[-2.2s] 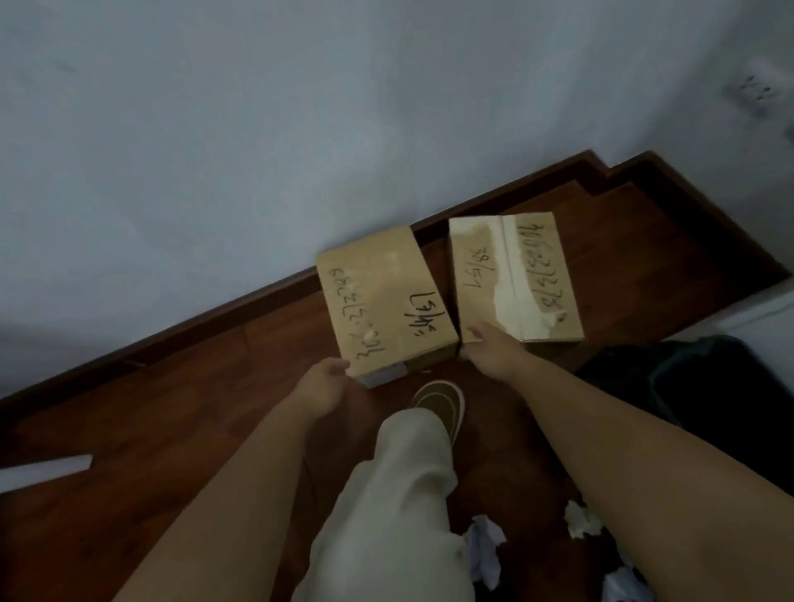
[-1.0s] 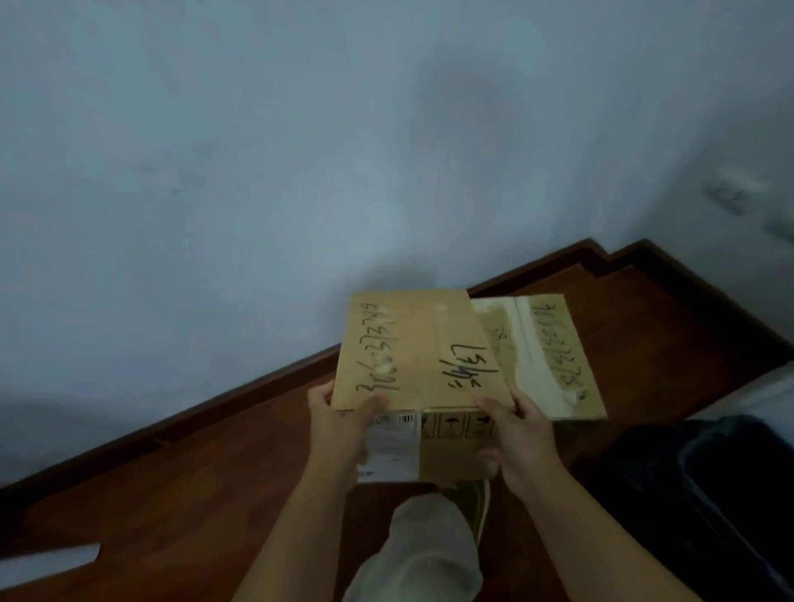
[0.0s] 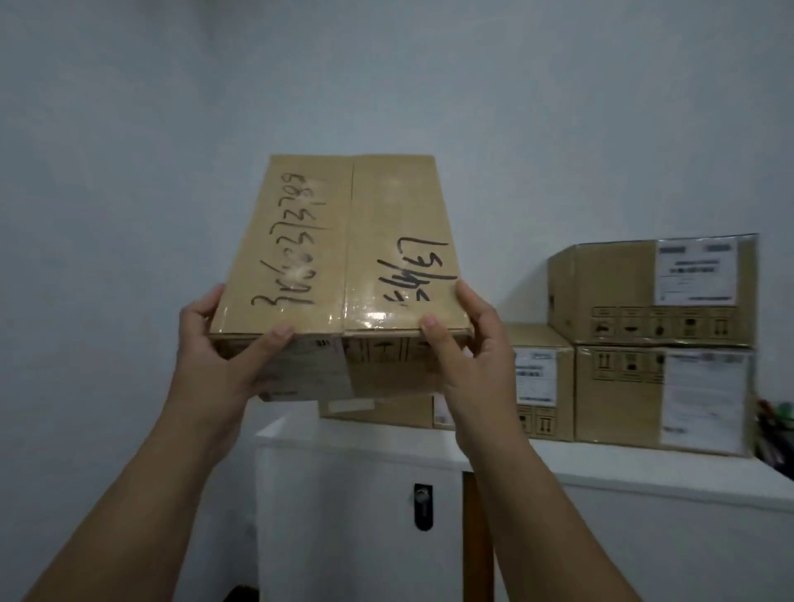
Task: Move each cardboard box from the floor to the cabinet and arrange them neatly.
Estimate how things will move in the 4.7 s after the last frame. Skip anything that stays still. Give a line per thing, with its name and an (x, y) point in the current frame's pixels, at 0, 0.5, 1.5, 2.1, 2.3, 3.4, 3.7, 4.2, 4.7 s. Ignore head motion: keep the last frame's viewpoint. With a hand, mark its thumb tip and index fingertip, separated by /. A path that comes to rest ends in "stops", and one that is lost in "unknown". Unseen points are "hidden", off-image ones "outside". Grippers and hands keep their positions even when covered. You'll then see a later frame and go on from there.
cardboard box marked 54/57: (347, 271) (498, 293) (507, 292) (430, 326) stops
cardboard box with torn top, marked 38/57: outside outside outside outside outside outside outside outside (158, 364)
left hand: (290, 330)/(232, 288) (454, 324)/(436, 275) (475, 353)/(446, 310) (297, 521)/(279, 483) outside outside outside outside (87, 432)/(32, 434)
right hand: (425, 318)/(440, 285) (543, 297)/(541, 264) (684, 317)/(749, 301) (372, 477)/(368, 448) (281, 566)/(264, 569) outside outside outside (178, 428)/(223, 377)

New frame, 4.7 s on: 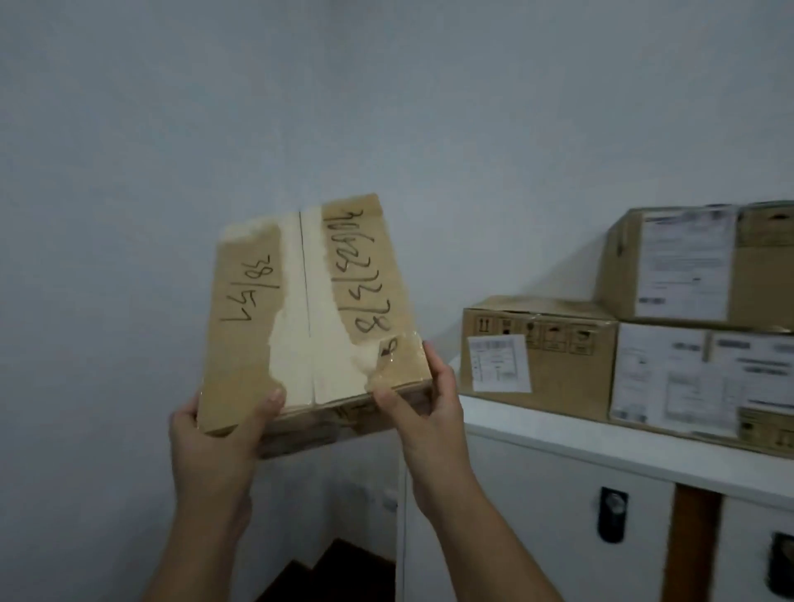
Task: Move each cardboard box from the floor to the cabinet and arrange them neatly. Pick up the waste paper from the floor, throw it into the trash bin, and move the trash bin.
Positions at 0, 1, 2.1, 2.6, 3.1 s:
cardboard box with torn top, marked 38/57: (313, 323) (507, 272) hidden hidden hidden
left hand: (293, 391)/(226, 385) (503, 301)/(490, 240) outside outside outside
right hand: (374, 396)/(415, 343) (570, 291)/(562, 246) outside outside outside

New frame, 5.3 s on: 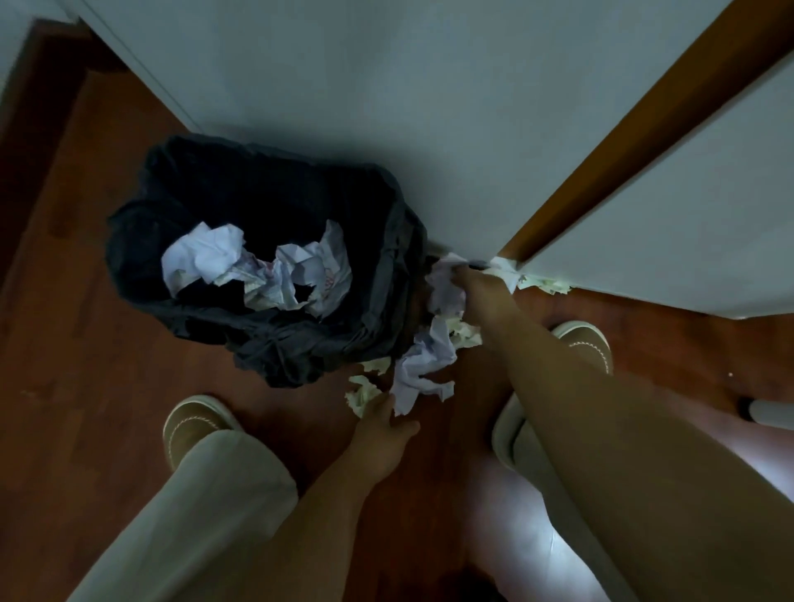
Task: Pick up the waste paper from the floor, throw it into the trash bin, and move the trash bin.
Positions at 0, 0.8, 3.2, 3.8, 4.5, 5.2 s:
long crumpled white paper: (422, 366) (93, 194) (219, 234) stops
crumpled white paper with red grid: (447, 285) (264, 112) (318, 230) stops
crumpled pale yellow paper: (361, 395) (361, 395) (356, 406) (363, 404) (363, 408) (267, 377)
crumpled pale yellow paper: (546, 284) (546, 284) (501, 273) (476, 284) (421, 347) (436, 254)
left hand: (418, 421)/(408, 407) (36, 382)/outside (372, 423)/(367, 396) (371, 417)/(375, 391) (372, 413)/(366, 375) (286, 397)/(244, 371)
right hand: (454, 272)/(450, 281) (299, 78)/(283, 80) (502, 308)/(522, 275) (515, 268)/(526, 287) (401, 368)/(422, 322) (466, 268)/(454, 223)

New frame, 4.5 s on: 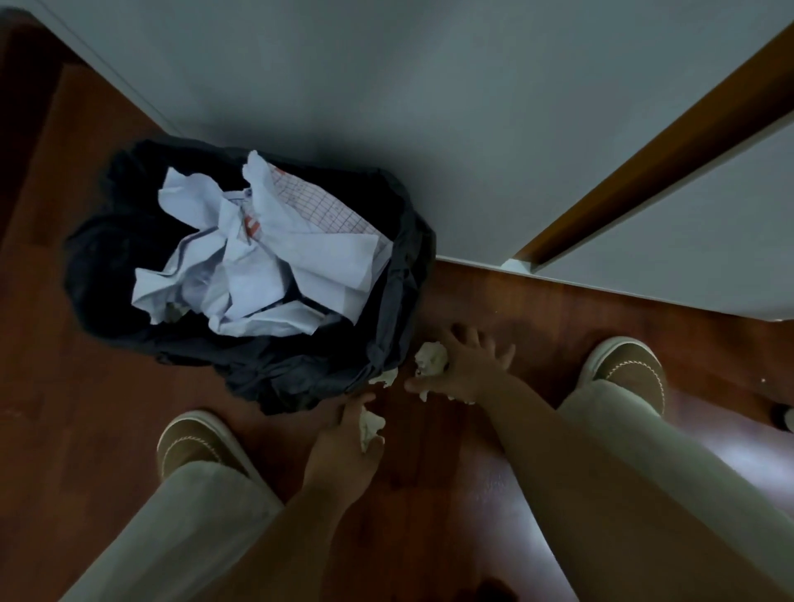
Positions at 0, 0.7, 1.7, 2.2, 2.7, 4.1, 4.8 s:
trash bin with black liner: (254, 271) (254, 271) (254, 271) (254, 271) (254, 271) (254, 271) (244, 318)
crumpled pale yellow paper: (370, 426) (259, 426) (222, 311) (222, 311) (222, 311) hidden hidden
small pale yellow paper scrap: (385, 376) (385, 376) (385, 376) (388, 373) (362, 449) hidden hidden
crumpled pale yellow paper: (469, 357) (469, 357) (469, 357) (462, 366) (484, 396) hidden hidden
crumpled pale yellow paper: (431, 360) (451, 269) (328, 299) (328, 299) (328, 299) hidden hidden
left hand: (380, 434)/(372, 392) (282, 464)/(230, 437) (311, 433)/(292, 415) (394, 412)/(417, 377) (371, 476)/(385, 457) (302, 293)/(309, 265) (121, 327)/(130, 292)
right hand: (409, 385)/(431, 333) (490, 292)/(476, 240) (501, 364)/(519, 347) (429, 417)/(434, 366) (469, 415)/(458, 396) (316, 298)/(330, 266) (340, 322)/(353, 303)

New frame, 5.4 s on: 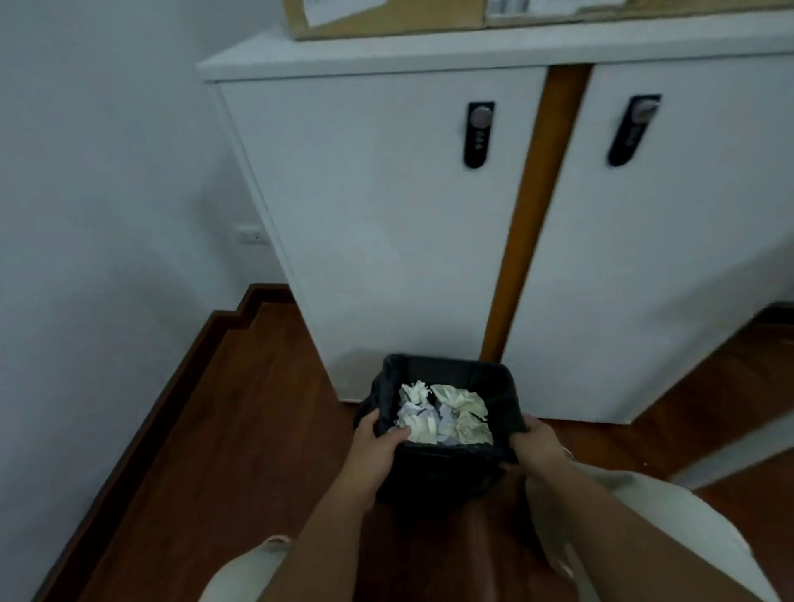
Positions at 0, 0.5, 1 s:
trash bin with black liner: (443, 425) (645, 439) (674, 439)
left hand: (413, 424)/(391, 408) (620, 461)/(581, 434) (652, 466)/(621, 434)
right hand: (514, 441)/(504, 428) (753, 459)/(732, 439) (772, 475)/(771, 453)

